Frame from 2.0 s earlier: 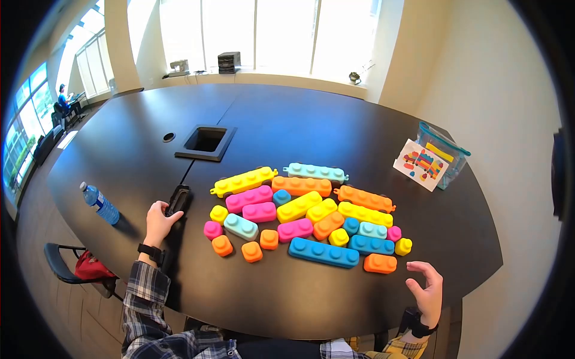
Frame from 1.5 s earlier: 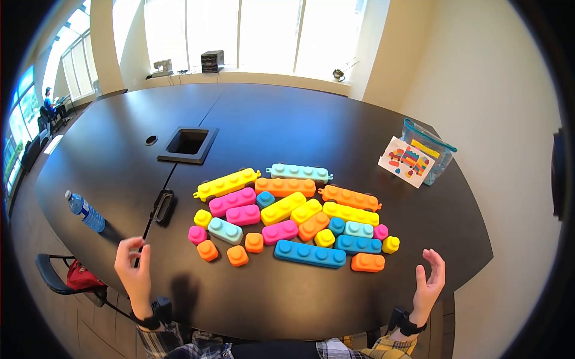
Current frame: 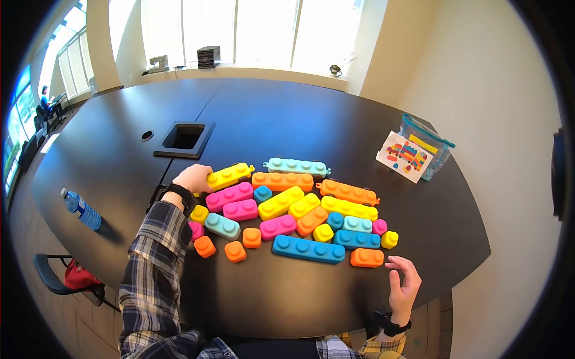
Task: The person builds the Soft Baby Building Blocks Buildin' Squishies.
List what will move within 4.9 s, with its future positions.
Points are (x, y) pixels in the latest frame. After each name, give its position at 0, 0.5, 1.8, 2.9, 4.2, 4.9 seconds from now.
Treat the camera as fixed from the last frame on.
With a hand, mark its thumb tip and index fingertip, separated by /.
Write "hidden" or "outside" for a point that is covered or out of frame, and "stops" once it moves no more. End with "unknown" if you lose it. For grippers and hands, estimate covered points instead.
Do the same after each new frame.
yellow wheeled base block: (225, 177) (256, 200) (287, 273) stops
pink one-stud block: (195, 230) (195, 230) (195, 230) (195, 230) (194, 229) (240, 255)
left hand: (212, 188)/(210, 175) (227, 221)/(229, 191) (259, 283)/(261, 260) (260, 282)/(261, 260) (191, 232)/(194, 218) (236, 266)/(240, 244)
right hand: (390, 267)/(392, 257) (396, 262)/(394, 255) (323, 278)/(320, 266) (322, 275)/(322, 268) (327, 279)/(324, 263) (324, 279)/(322, 262)

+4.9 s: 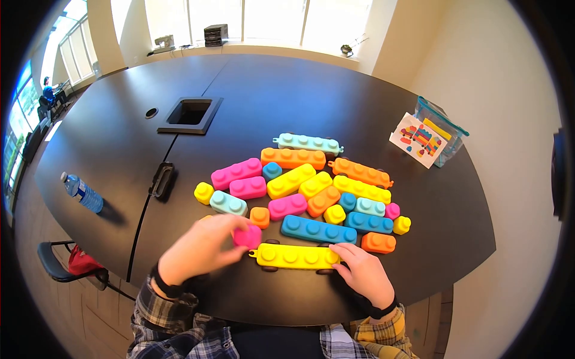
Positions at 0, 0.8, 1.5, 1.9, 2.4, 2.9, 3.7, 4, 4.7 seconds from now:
pink one-stud block: (247, 237) (271, 253) (272, 251) (269, 251) (270, 250) (273, 255) (270, 251) stops
pink three-stud block: (236, 172) (236, 172) (236, 172) (236, 172) (234, 168) (312, 235) (311, 253) stops
left hand: (243, 249)/(248, 225) (271, 258)/(274, 242) (269, 256)/(273, 244) (228, 185)/(229, 170) (219, 170)/(214, 162) (285, 243)/(293, 220) (267, 260)/(269, 241) stops
right hand: (335, 264)/(333, 246) (335, 263)/(333, 249) (336, 259)/(337, 253) (337, 260)/(338, 253) (337, 258)/(337, 253) (326, 252)/(333, 216) (323, 266)/(324, 239) (320, 264)/(321, 242) (318, 262)/(319, 243)

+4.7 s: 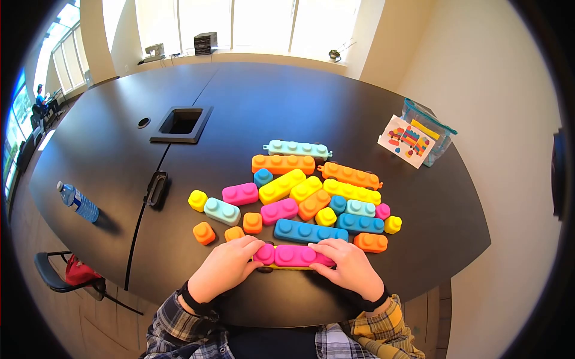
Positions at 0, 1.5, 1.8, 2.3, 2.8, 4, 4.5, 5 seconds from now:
yellow one-stud block: (198, 200) (198, 200) (192, 196) (278, 250) stops
left hand: (262, 262)/(263, 244) (188, 204)/(197, 178) (188, 203)/(192, 187) (266, 259)/(286, 243) (273, 265)/(289, 237) (274, 267)/(277, 240) (251, 261)/(255, 244) (220, 220)/(222, 205)
right hand: (311, 264)/(312, 245) (325, 262)/(327, 245) (326, 262)/(326, 245) (321, 262)/(322, 245) stops

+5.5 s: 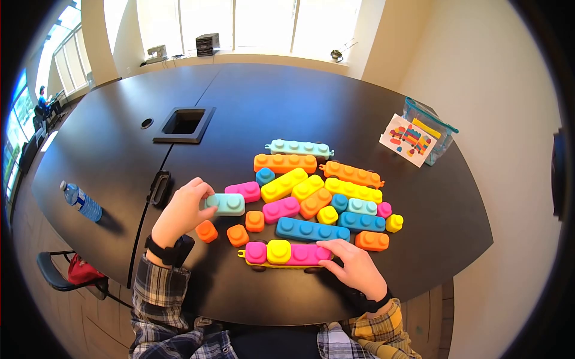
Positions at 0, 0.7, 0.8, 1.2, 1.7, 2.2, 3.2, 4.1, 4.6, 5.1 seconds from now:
yellow one-stud block: (279, 251) (280, 252) (280, 252) (278, 250) (279, 251) (278, 251) (277, 250) (277, 250) (276, 250) (267, 249)
light blue two-stud block: (225, 205) (306, 230) (319, 235) (314, 249) (314, 251) stops
orange one-stud block: (207, 232) (207, 232) (207, 232) (207, 232) (207, 232) (207, 232) (207, 232) (207, 233) (208, 230) (281, 242)
left hand: (213, 206)/(210, 195) (282, 246)/(283, 218) (269, 257)/(271, 228) (257, 259)/(265, 239) (257, 259)/(264, 241) (255, 260)/(262, 241) (255, 259)/(262, 242) (196, 236)/(212, 220) (199, 236)/(210, 221) (279, 252)/(287, 220)
right hand: (320, 261)/(320, 241) (320, 246)/(323, 220) (331, 248)/(336, 223) (324, 261)/(328, 237) (321, 262)/(325, 243) (319, 261)/(326, 241) stops

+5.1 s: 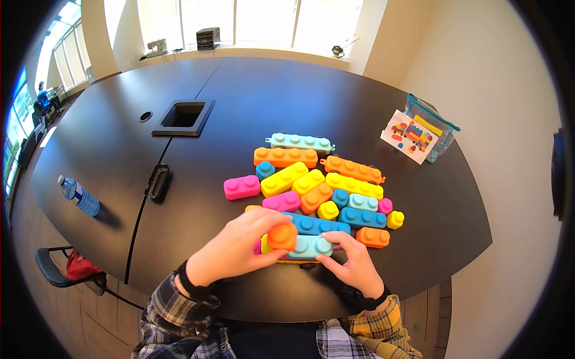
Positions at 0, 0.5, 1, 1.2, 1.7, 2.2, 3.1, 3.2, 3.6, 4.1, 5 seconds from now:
yellow wheeled base block: (286, 262) (295, 261) (279, 261) (278, 261) (278, 260) (280, 261) (282, 262) (280, 262) (280, 262) (233, 199) (226, 179)
pink one-stud block: (257, 247) (252, 246) (247, 246) (247, 246) (247, 246) (249, 247) (251, 250) (251, 250) hidden hidden (196, 180)
pink three-stud block: (293, 258) (291, 258) (289, 258) (288, 258) (288, 259) hidden hidden hidden hidden (241, 188) (233, 170)
yellow one-stud block: (267, 244) (269, 244) (271, 244) (271, 244) (274, 249) (274, 249) (271, 247) (269, 247) (268, 247) (203, 189) (208, 168)
light blue two-stud block: (310, 247) (315, 247) (314, 248) (313, 248) (314, 252) (314, 252) (306, 258) (306, 258) (305, 258) (241, 180) (234, 161)
orange one-stud block: (282, 237) (298, 244) (297, 244) (297, 244) (297, 244) (297, 244) (294, 243) (295, 244) (295, 245) (219, 168) (222, 150)
orange one-stud block: (237, 226) (237, 226) (237, 226) (235, 229) (255, 209) (327, 234) (321, 244) (321, 243) (321, 245) (245, 153) (239, 141)
left hand: (280, 247)/(288, 215) (293, 258)/(308, 231) (228, 219)/(239, 201) (232, 238)/(237, 216) (252, 219)/(257, 190) (302, 256)/(311, 220) (281, 264)/(282, 222) (267, 267)/(269, 221) (260, 262)/(264, 237) (219, 205)/(209, 179) (210, 177)/(193, 144)
right hand: (317, 256)/(324, 234) (315, 256)/(321, 235) (314, 257)/(322, 235) (314, 256)/(321, 235) (319, 252)/(325, 226) (322, 250)/(330, 216) (317, 257)/(320, 228) (319, 258)/(322, 228) (313, 261)/(316, 239) (327, 256)/(325, 235) (374, 243)/(378, 216)

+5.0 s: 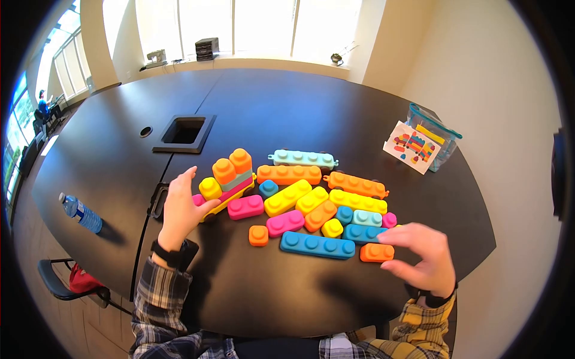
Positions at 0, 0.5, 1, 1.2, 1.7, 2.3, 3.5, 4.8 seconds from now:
light blue wheeled base block: (303, 159) (303, 159) (300, 158) (305, 148) (304, 243) (297, 274) stops
orange four-stud block: (289, 174) (289, 174) (289, 174) (289, 174) (289, 174) (289, 174) (289, 174) (313, 237)
left hand: (213, 197)/(194, 164) (271, 264)/(265, 248) (266, 270)/(260, 257) (271, 271)/(265, 259) (268, 276)/(249, 223) (273, 290)/(273, 257) (271, 282)/(274, 257) (267, 267)/(252, 219)
right hand: (379, 265)/(383, 239) (332, 148)/(333, 139) (318, 166)/(312, 152) (322, 159)/(318, 144) (330, 260)/(324, 229) (316, 285)/(310, 261) (338, 201)/(345, 187) (356, 240)/(361, 225)

